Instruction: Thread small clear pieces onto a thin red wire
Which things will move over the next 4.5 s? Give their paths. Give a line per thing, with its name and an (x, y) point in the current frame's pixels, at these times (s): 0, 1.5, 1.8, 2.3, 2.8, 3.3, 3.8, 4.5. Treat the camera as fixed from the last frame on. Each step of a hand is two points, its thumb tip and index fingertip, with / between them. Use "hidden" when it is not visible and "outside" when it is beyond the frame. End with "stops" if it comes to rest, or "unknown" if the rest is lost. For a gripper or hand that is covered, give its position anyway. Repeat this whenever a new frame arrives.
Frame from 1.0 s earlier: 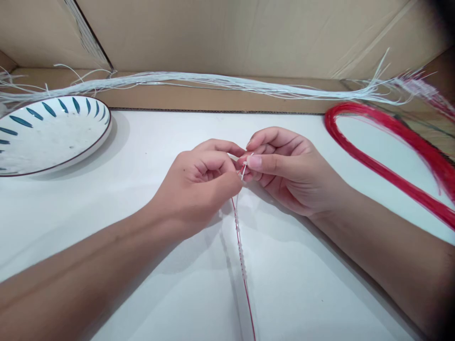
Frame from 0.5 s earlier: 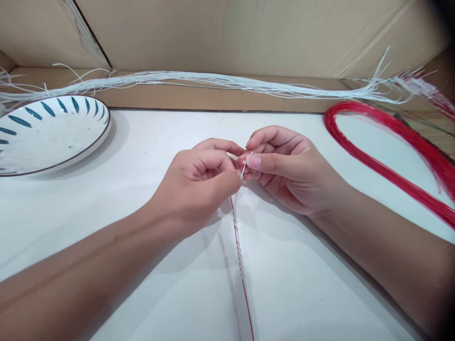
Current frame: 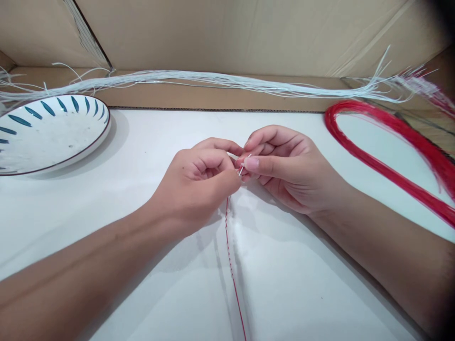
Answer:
thin red and white wire strand with clear beads: (228, 244) (234, 233) (226, 233) (235, 234) (233, 228) (227, 225) stops
left hand: (240, 176)/(234, 197) (233, 154)/(233, 168) (215, 147)/(214, 159) (236, 159)/(228, 172) (237, 177)/(230, 191) (238, 177)/(225, 190) (235, 177)/(224, 192) (238, 172)/(222, 188)
right hand: (242, 164)/(250, 152) (238, 149)/(236, 153) (228, 163)/(221, 157) (227, 158)/(222, 168) (239, 149)/(246, 147) (244, 145)/(243, 146) (241, 152)/(245, 147) (239, 147)/(244, 149)

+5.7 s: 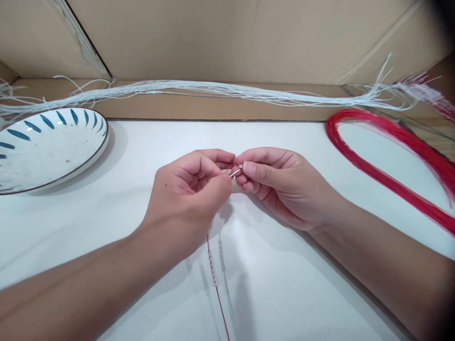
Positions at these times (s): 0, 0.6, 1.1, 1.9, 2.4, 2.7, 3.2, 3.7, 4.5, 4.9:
right hand: (239, 164)/(241, 164) (236, 168)/(240, 167) (238, 167)/(240, 169) (236, 170)/(243, 168) (237, 169)/(244, 167) (239, 169)/(243, 167) (237, 171)/(242, 169) (237, 171)/(242, 169) (235, 172)/(240, 170) (243, 166)/(250, 167)

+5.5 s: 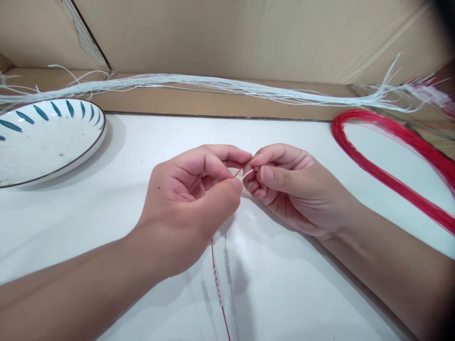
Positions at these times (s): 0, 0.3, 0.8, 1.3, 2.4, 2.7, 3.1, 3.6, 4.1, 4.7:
thin red and white wire strand with clear beads: (213, 256) (213, 260) (213, 259) (213, 259) (235, 252) (238, 252) (237, 253) (238, 254) (239, 255) (245, 253)
left hand: (239, 182)/(236, 198) (246, 185)/(242, 202) (242, 185)/(239, 205) (242, 186)/(236, 204) (241, 181)/(234, 199) (239, 191)/(237, 210) (244, 192)/(239, 212) (244, 190)/(239, 210) (242, 192)/(236, 211) (252, 187)/(252, 207)
right hand: (256, 175)/(266, 165) (254, 175)/(266, 167) (254, 176)/(267, 168) (252, 177)/(261, 169) (246, 175)/(256, 168) (244, 180)/(262, 171) (244, 181)/(260, 173) (244, 179)/(261, 174) (245, 179)/(259, 173) (248, 167)/(260, 158)

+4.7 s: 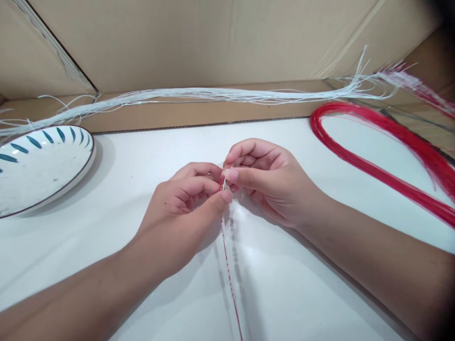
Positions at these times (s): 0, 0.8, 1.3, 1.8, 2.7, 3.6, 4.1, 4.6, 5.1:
thin red and white wire strand with clear beads: (225, 254) (228, 263) (217, 271) (234, 268) (210, 255) (198, 261) (203, 258) (202, 259) (200, 260)
left hand: (232, 191)/(233, 210) (233, 189)/(234, 210) (228, 190)/(227, 215) (230, 188)/(233, 198) (202, 169)/(201, 190) (211, 196)/(209, 217) (214, 196)/(208, 217) stops
right hand: (221, 175)/(233, 165) (220, 172)/(227, 178) (215, 176)/(221, 183) (220, 163)/(223, 176) (217, 179)/(208, 184) (221, 176)/(222, 172) (220, 175)/(222, 173) stops

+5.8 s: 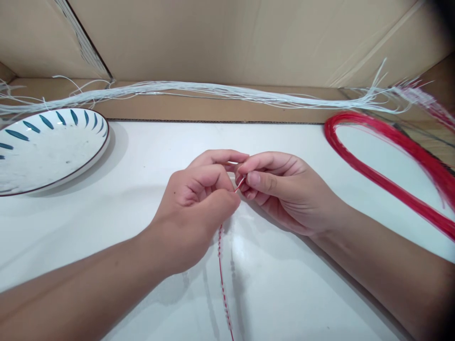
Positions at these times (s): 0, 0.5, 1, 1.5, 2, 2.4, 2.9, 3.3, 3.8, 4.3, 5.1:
thin red and white wire strand with clear beads: (220, 256) (221, 256) (220, 256) (220, 256) (223, 257) (221, 260) (216, 262) (219, 260) (222, 254) (224, 253) (239, 251)
left hand: (234, 196)/(230, 218) (233, 196)/(227, 218) (234, 194)/(229, 220) (233, 197)/(230, 220) (233, 195)/(231, 221) (228, 196)/(227, 218) (230, 198)/(228, 218) (232, 194)/(229, 215) (231, 190)/(230, 215) (232, 191)/(228, 213) (229, 182)/(236, 197)
right hand: (244, 177)/(251, 172) (245, 178)/(252, 173) (242, 179)/(249, 174) (240, 182)/(246, 175) (237, 187)/(246, 174) (239, 187)/(247, 170) (235, 190)/(239, 171) (238, 179)/(241, 168) (239, 175)/(239, 165) (235, 179)/(235, 168) (243, 173)/(241, 159)

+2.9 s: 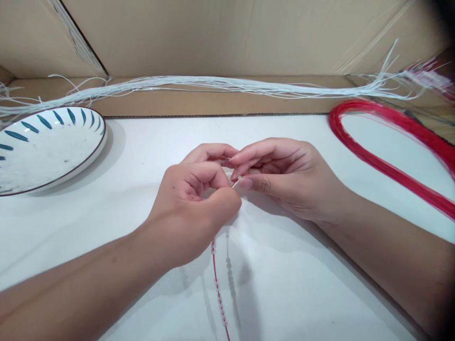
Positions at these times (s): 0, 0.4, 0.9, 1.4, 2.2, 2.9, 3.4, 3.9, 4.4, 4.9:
thin red and white wire strand with clear beads: (214, 258) (217, 256) (220, 250) (223, 249) (238, 246) (239, 248) (231, 249) (244, 245) (250, 240) (245, 239)
left hand: (229, 192)/(227, 213) (231, 189)/(227, 210) (230, 185)/(228, 210) (231, 185)/(227, 208) (227, 177)/(234, 191) (227, 187)/(228, 209) (228, 187)/(225, 209) (247, 178)/(247, 200) (253, 180)/(250, 200) (255, 177)/(253, 198)
right hand: (234, 184)/(237, 164) (236, 172)/(239, 161) (237, 168)/(238, 158) (233, 173)/(234, 162) (241, 166)/(240, 152) (240, 169)/(243, 158) (237, 176)/(241, 160) (245, 159)/(251, 138) (244, 157)/(248, 132) (242, 166)/(237, 145)

